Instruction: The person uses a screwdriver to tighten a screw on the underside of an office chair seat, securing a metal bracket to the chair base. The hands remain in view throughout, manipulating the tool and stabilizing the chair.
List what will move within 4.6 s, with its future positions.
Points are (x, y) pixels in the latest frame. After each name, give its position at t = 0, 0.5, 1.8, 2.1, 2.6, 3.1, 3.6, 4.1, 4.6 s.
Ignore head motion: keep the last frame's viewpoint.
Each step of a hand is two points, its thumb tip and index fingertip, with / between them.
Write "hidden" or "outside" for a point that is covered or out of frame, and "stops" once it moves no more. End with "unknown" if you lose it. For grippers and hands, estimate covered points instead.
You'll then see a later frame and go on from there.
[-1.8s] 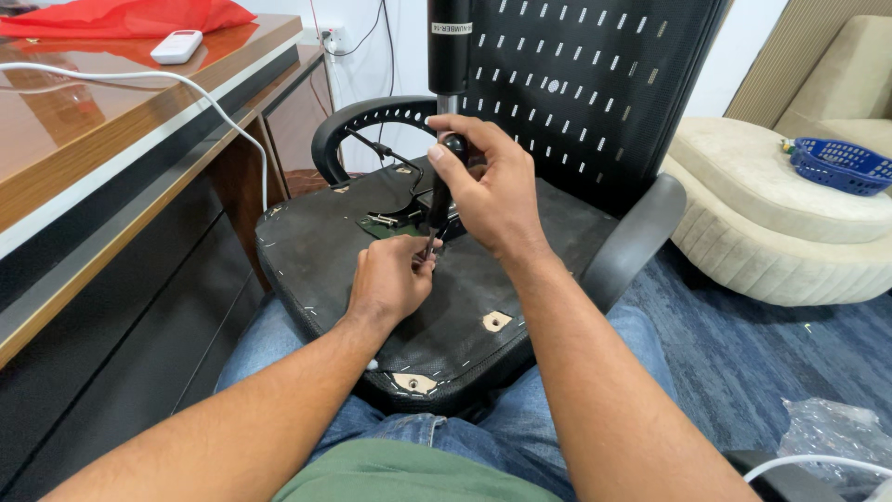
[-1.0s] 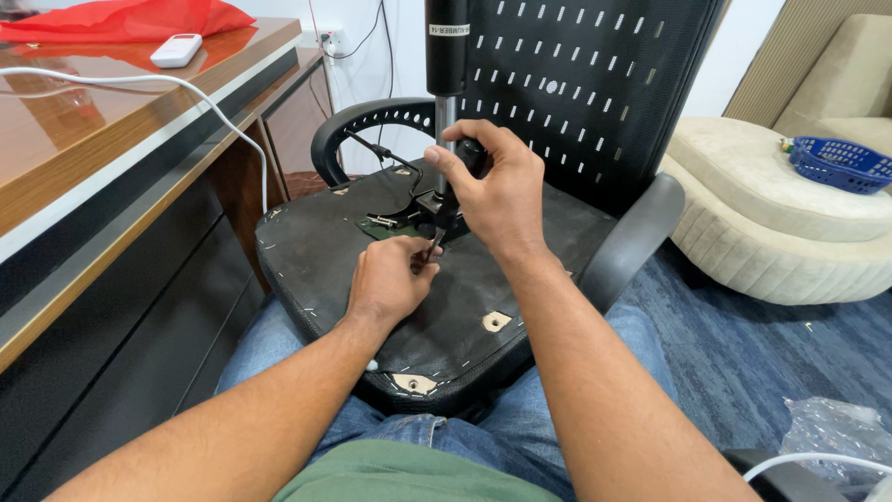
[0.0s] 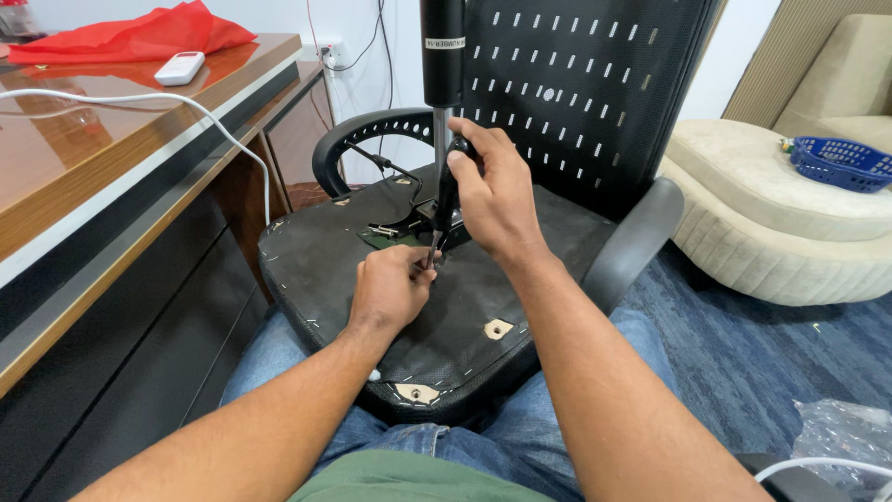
right hand: (454, 154)/(452, 120) (426, 161)/(445, 137) (440, 163)/(435, 130) (434, 172)/(427, 132) (451, 163)/(444, 119) (425, 168)/(441, 138) (443, 168)/(436, 127) (458, 156)/(457, 130) (437, 166)/(449, 136)

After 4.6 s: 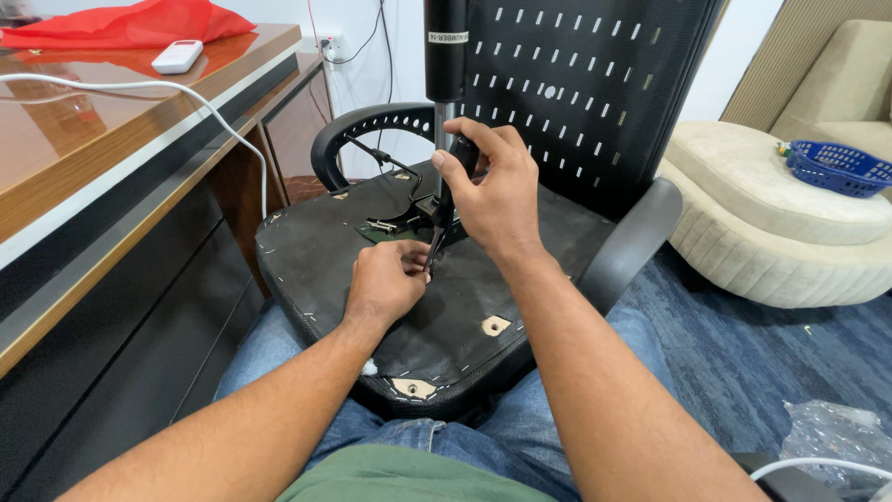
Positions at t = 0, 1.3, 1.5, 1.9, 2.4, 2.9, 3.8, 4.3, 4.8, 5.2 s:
left hand: (423, 275)/(428, 251) (410, 271)/(428, 248) (407, 268)/(426, 248) (406, 268)/(425, 249) (408, 269)/(423, 251) (406, 267)/(425, 252) (408, 270)/(425, 253) (421, 275)/(428, 252) stops
right hand: (439, 159)/(451, 129) (432, 146)/(432, 111) (433, 152)/(431, 111) (428, 148)/(426, 112) (433, 141)/(429, 109) (420, 150)/(428, 119) (425, 159)/(429, 114) (432, 166)/(430, 104) (433, 156)/(431, 109) (427, 159)/(441, 126)

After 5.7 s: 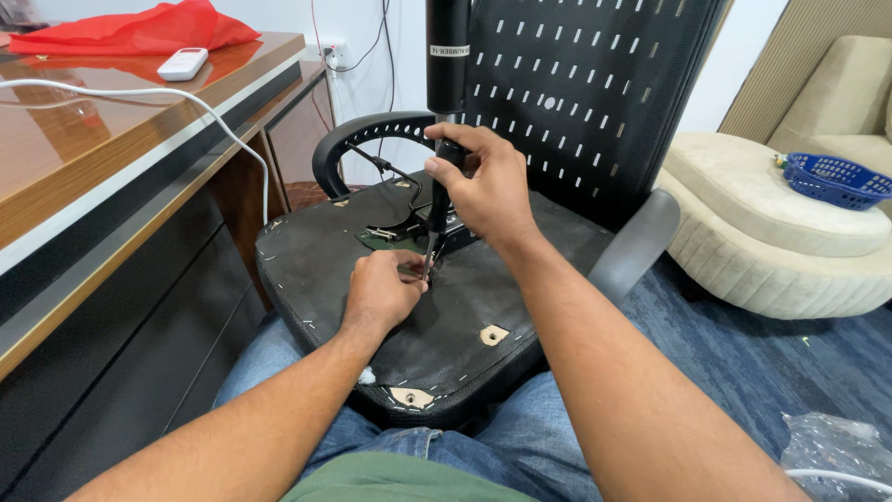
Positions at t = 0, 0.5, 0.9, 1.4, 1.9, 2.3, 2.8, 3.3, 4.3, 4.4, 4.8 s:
right hand: (429, 166)/(431, 135) (436, 162)/(436, 124) (438, 157)/(449, 138) (442, 165)/(451, 142) (448, 173)/(442, 134) (447, 157)/(457, 131) (430, 168)/(437, 126) (438, 164)/(430, 119) (425, 162)/(427, 130) (429, 158)/(422, 119) (430, 164)/(430, 134)

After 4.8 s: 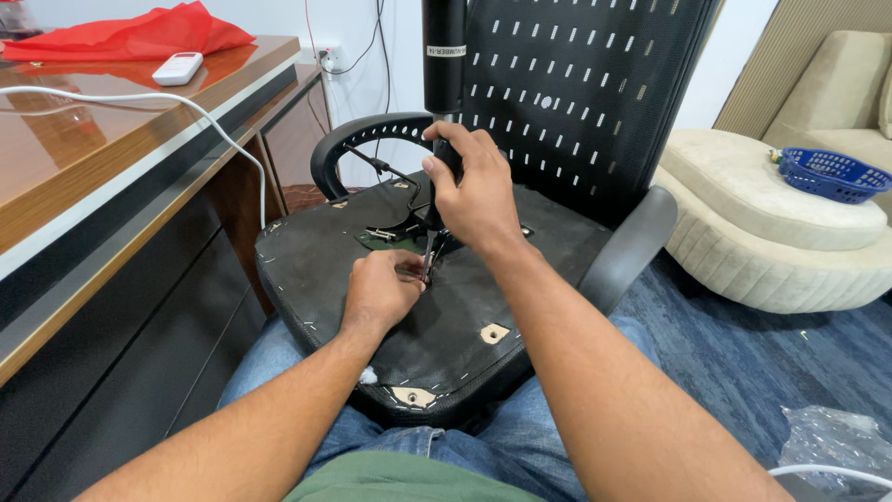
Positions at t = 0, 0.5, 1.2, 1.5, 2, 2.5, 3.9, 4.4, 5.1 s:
right hand: (430, 163)/(430, 133) (427, 155)/(411, 127) (422, 162)/(422, 133) (434, 152)/(430, 129) (430, 162)/(438, 137) (436, 162)/(432, 120) (417, 162)/(413, 129) (426, 158)/(420, 116) (425, 161)/(415, 116)

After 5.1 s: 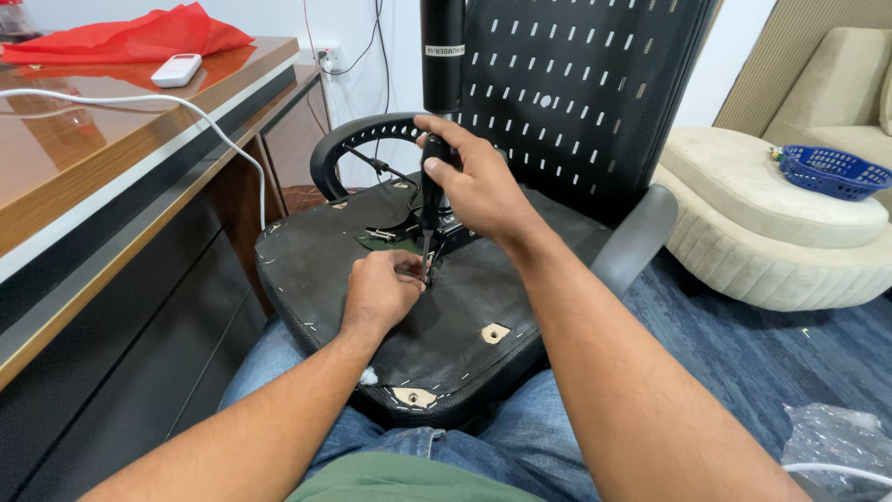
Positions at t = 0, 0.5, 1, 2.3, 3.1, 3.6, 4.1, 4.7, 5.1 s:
right hand: (423, 160)/(413, 115) (426, 158)/(425, 125) (417, 172)/(428, 140) (422, 165)/(433, 132) (431, 160)/(435, 126) (424, 173)/(437, 139) (423, 165)/(428, 136) (421, 163)/(420, 127) (433, 154)/(427, 114)

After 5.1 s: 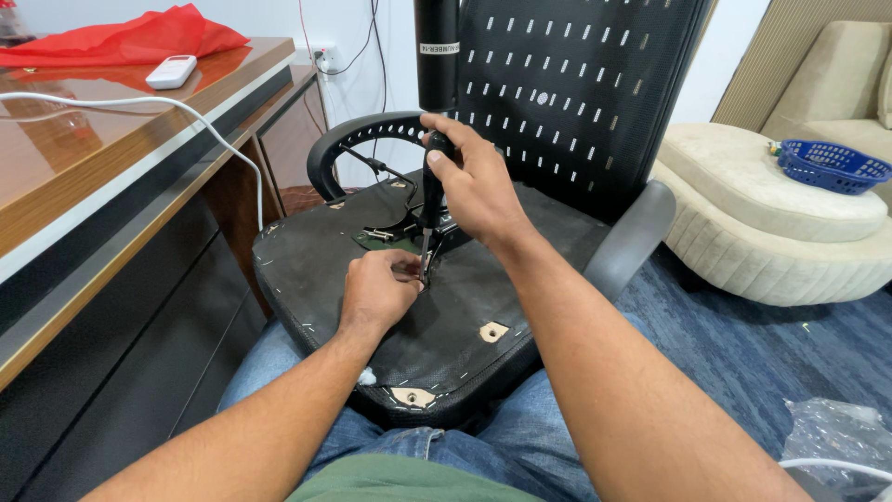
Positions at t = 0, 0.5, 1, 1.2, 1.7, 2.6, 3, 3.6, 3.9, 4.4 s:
left hand: (416, 282)/(420, 264) (416, 283)/(420, 264) (415, 282)/(420, 264) (414, 282)/(419, 264) (416, 282)/(419, 263) (417, 281)/(418, 263) (432, 273)/(422, 259) (420, 272)/(429, 262) (431, 281)/(429, 264) (425, 278)/(425, 262)
right hand: (428, 152)/(422, 112) (420, 154)/(419, 124) (417, 167)/(428, 136) (430, 152)/(432, 120) (412, 167)/(423, 141) (404, 162)/(420, 139) (409, 160)/(435, 147) (427, 171)/(421, 125) (410, 176)/(428, 137) (409, 177)/(409, 129)

